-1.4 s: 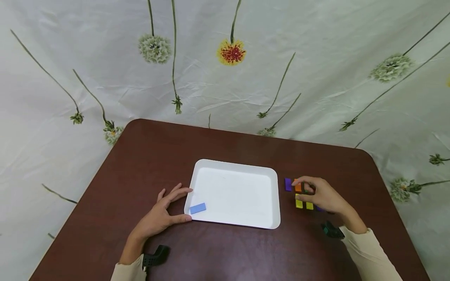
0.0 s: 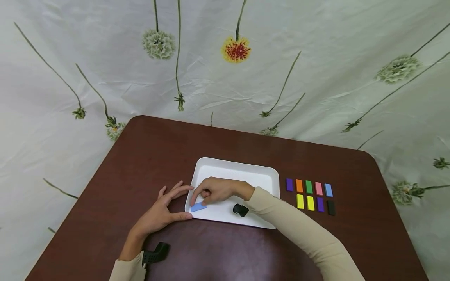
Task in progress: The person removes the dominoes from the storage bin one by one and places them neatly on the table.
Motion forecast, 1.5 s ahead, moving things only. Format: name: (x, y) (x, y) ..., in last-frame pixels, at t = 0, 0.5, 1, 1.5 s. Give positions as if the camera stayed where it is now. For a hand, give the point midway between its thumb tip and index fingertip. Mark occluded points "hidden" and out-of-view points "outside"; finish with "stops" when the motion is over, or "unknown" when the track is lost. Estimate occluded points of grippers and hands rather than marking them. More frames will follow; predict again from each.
light blue domino: (198, 207) (206, 202) (208, 201) (226, 189)
right hand: (189, 204) (198, 203) (200, 202) (214, 192)

